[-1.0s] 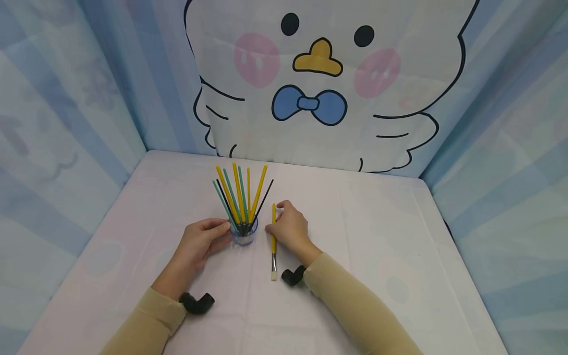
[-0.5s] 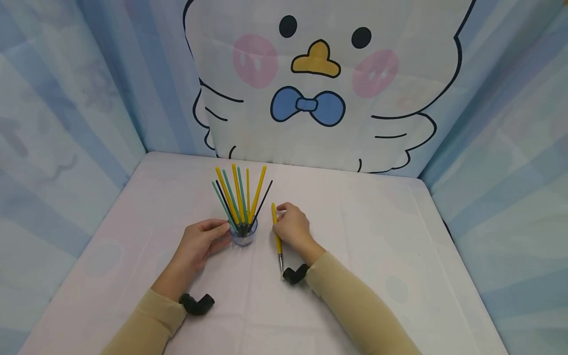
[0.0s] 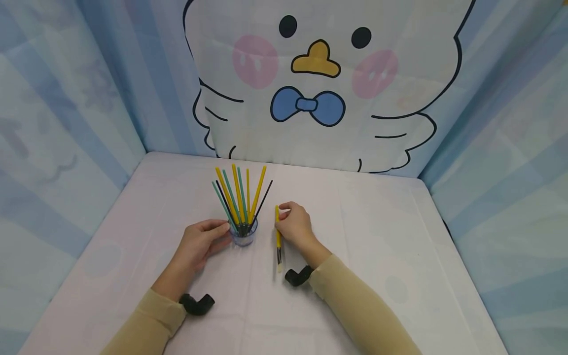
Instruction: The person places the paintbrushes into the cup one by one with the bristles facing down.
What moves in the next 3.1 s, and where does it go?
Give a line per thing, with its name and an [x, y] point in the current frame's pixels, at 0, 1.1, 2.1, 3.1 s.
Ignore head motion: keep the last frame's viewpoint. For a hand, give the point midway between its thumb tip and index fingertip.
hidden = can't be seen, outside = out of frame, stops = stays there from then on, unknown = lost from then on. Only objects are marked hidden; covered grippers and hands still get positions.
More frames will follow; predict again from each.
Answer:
yellow paintbrush with pale bristles: [279, 240] [279, 224] [271, 205] [267, 211]
right hand: [281, 216] [286, 199] [283, 191] [273, 208]

